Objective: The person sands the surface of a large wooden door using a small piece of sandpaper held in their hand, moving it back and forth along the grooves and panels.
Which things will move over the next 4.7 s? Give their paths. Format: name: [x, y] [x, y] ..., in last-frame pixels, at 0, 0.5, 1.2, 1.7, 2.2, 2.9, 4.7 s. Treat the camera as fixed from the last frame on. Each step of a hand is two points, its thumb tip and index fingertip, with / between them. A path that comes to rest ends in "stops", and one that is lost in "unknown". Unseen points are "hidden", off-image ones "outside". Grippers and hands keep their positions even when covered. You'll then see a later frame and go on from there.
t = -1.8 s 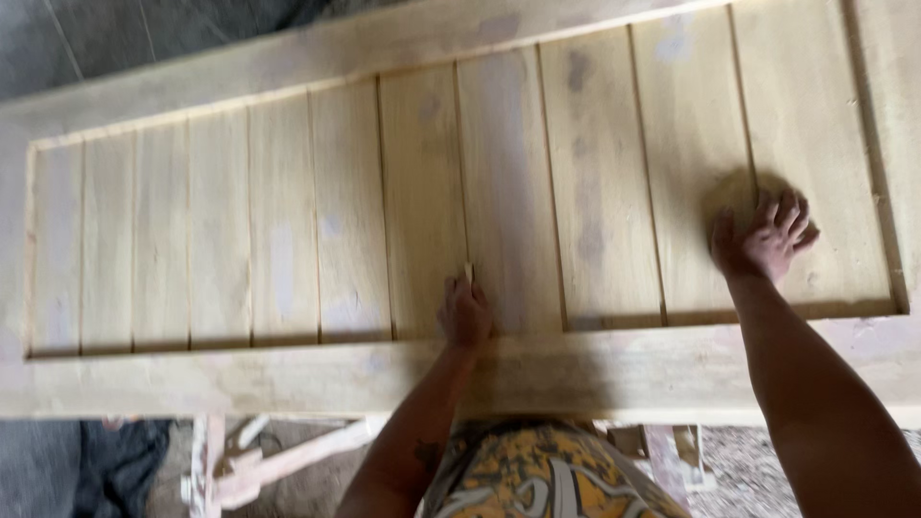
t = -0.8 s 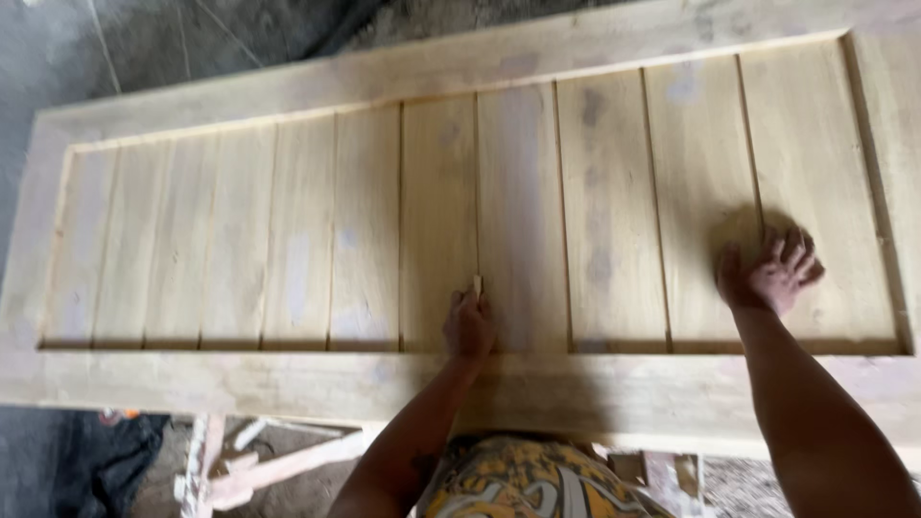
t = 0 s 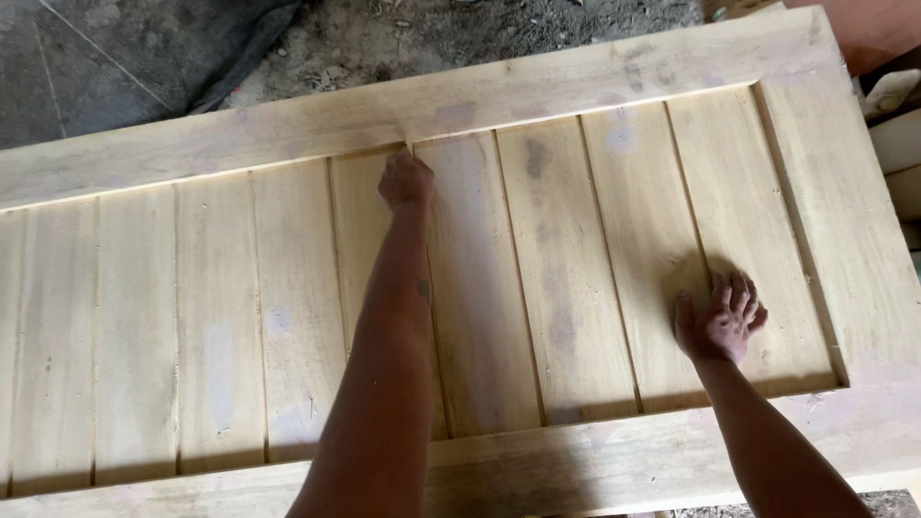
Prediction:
small folded piece of sandpaper: [409, 150] [436, 368] [406, 202] [430, 326] [429, 256] [416, 195] [424, 347]
left hand: [412, 159]/[407, 163] [444, 385]/[435, 381] [419, 220]/[412, 221] [437, 333]/[428, 333] [432, 271]/[422, 271] [420, 201]/[403, 194] [431, 341]/[418, 331]
right hand: [682, 300]/[718, 270] [685, 301]/[718, 283] [676, 307]/[715, 280] [683, 302]/[712, 282] [682, 306]/[721, 280] [670, 304]/[712, 270] [671, 321]/[710, 291]

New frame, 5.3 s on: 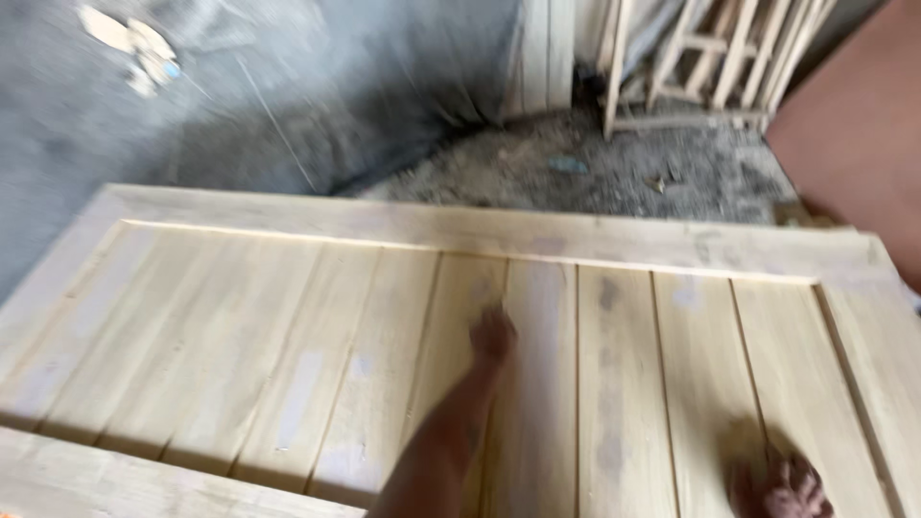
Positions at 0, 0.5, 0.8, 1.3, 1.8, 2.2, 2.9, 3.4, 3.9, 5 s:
small folded piece of sandpaper: [505, 307] [492, 378] [496, 274] [475, 461] [497, 270] [480, 445] [493, 267] [480, 466] [491, 470] [503, 426]
left hand: [506, 308]/[497, 297] [495, 386]/[479, 375] [503, 280]/[492, 283] [480, 479]/[474, 475] [500, 277]/[492, 280] [485, 464]/[477, 459] [494, 278]/[486, 283] [484, 491]/[475, 470] [268, 450]/[269, 444] [218, 466]/[220, 450]
right hand: [735, 449]/[779, 436] [729, 452]/[777, 436] [733, 476]/[771, 457] [733, 468]/[764, 459] [739, 472]/[772, 454] [738, 472]/[770, 460] [738, 469]/[775, 452] [619, 465]/[647, 445] [487, 487]/[501, 489] [495, 439]/[512, 450]

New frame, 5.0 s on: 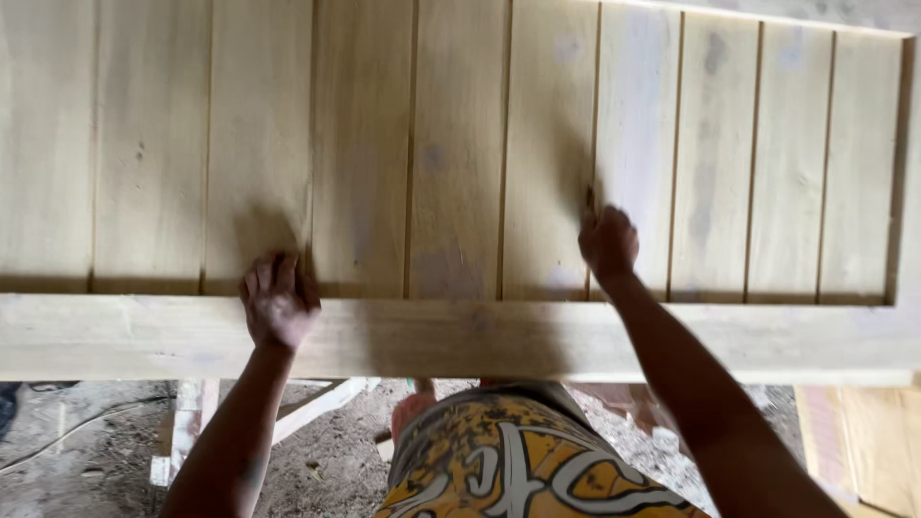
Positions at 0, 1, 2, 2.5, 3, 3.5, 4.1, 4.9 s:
small folded piece of sandpaper: [593, 199] [587, 188] [591, 165] [592, 108] [586, 209] [594, 58] [584, 249] [584, 149]
left hand: [302, 273]/[294, 256] [288, 287]/[278, 268] [289, 284]/[280, 267] [294, 282]/[285, 264] [292, 285]/[286, 271] [295, 291]/[284, 269] [292, 285]/[285, 273] [295, 292]/[286, 266]
right hand: [587, 211]/[600, 220] [582, 187]/[593, 215] [587, 177]/[604, 180] [584, 115]/[606, 121] [581, 220]/[599, 226] [590, 61]/[611, 67] [575, 260]/[592, 267] [578, 151]/[587, 151]

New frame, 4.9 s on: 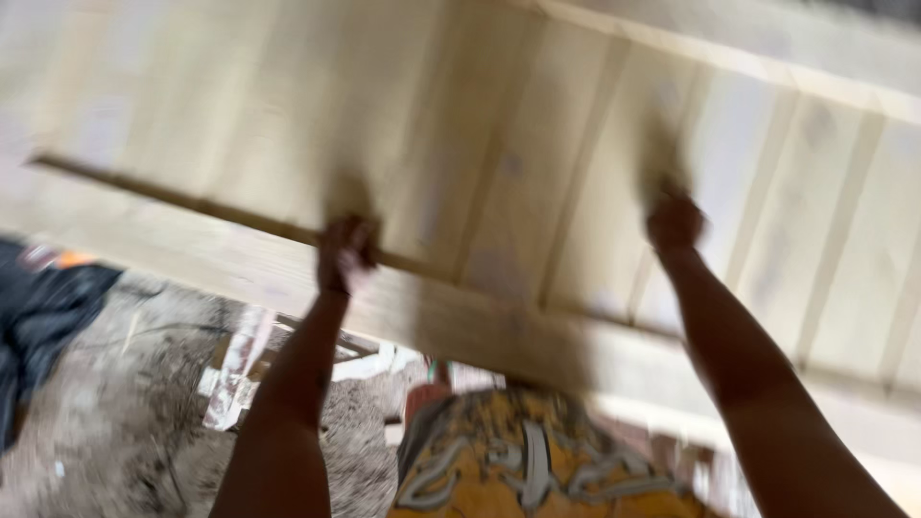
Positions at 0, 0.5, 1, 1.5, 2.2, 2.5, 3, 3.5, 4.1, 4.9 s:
small folded piece of sandpaper: [668, 184] [745, 294] [756, 157] [732, 249] [783, 79] [740, 231] [750, 163] [727, 254] [778, 89] [765, 116]
left hand: [371, 245]/[370, 220] [370, 236]/[365, 220] [377, 244]/[370, 218] [367, 244]/[363, 221] [365, 230]/[363, 215] [364, 218]/[362, 215] [464, 223]/[433, 187] stops
right hand: [661, 184]/[670, 188] [741, 294]/[746, 313] [756, 159]/[765, 175] [726, 252]/[736, 264] [777, 95]/[769, 83] [738, 230]/[745, 248] [753, 158]/[763, 174] [726, 253]/[734, 263] [764, 102]/[784, 110] [764, 114]/[791, 123]

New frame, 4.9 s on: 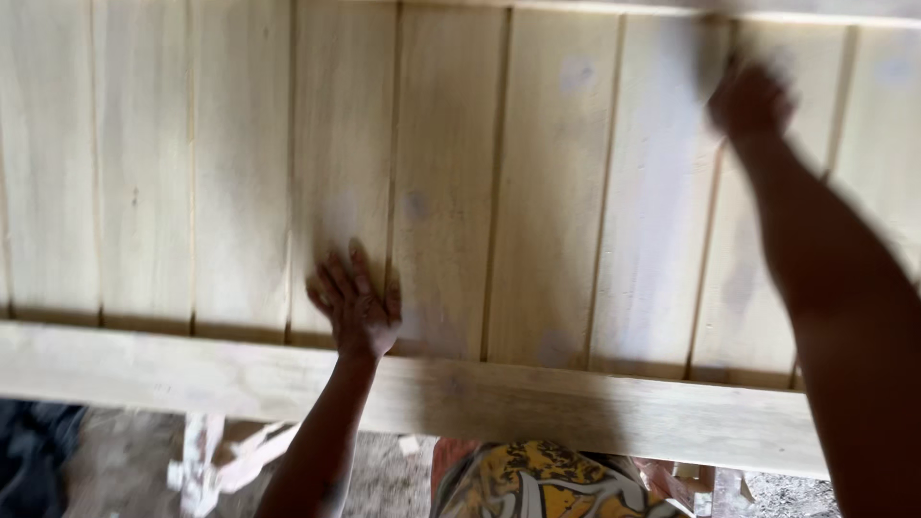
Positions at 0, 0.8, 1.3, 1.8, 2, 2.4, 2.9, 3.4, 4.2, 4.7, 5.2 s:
small folded piece of sandpaper: [737, 60] [724, 190] [722, 188] [708, 312] [721, 204] [699, 278] [698, 298] [698, 317] [724, 171] [718, 255] [724, 182]
right hand: [734, 61]/[771, 62] [720, 193]/[735, 210] [714, 197]/[733, 205] [697, 320]/[713, 328] [717, 210]/[721, 220] [691, 290]/[713, 271] [706, 121]/[728, 121] [687, 337]/[702, 344] [717, 172]/[741, 189] [710, 253]/[730, 269] [721, 181]/[736, 198]

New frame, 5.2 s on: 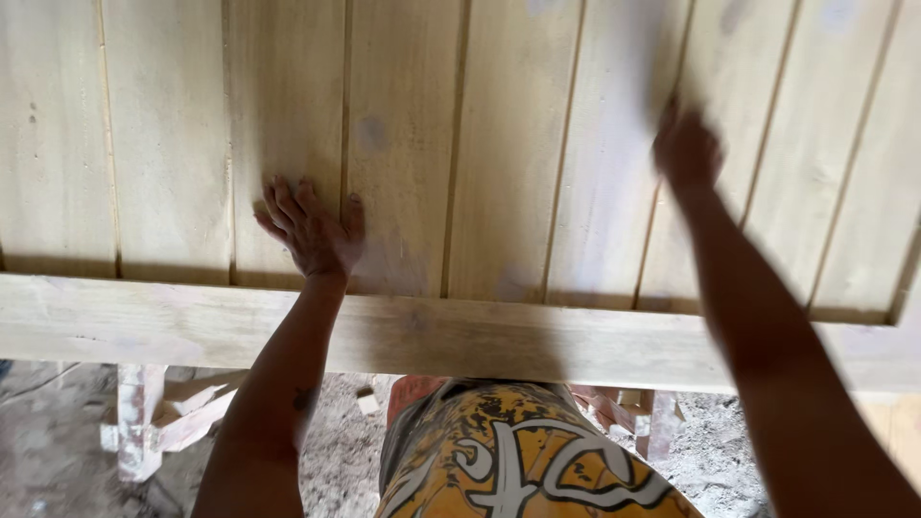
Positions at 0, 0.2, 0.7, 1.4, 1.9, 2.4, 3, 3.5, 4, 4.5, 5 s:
small folded piece of sandpaper: [673, 107] [650, 240] outside [679, 84] [668, 155] [690, 38] [659, 230] [566, 185] outside [566, 186] [578, 45]
left hand: [353, 197]/[303, 182] [356, 202]/[304, 183] [357, 198]/[308, 177] [356, 202]/[307, 181] [356, 203]/[305, 182] [356, 207]/[309, 189] [346, 207]/[314, 183] [349, 221]/[315, 195] [330, 211]/[296, 189] stops
right hand: [671, 104]/[684, 124] [644, 247]/[656, 251] outside/[708, 2] [673, 83]/[690, 103] [663, 156]/[676, 174] [689, 34]/[698, 74] [648, 246]/[664, 260] [556, 199]/[574, 208] outside/[595, 10] [556, 191]/[579, 206] [566, 37]/[584, 63]

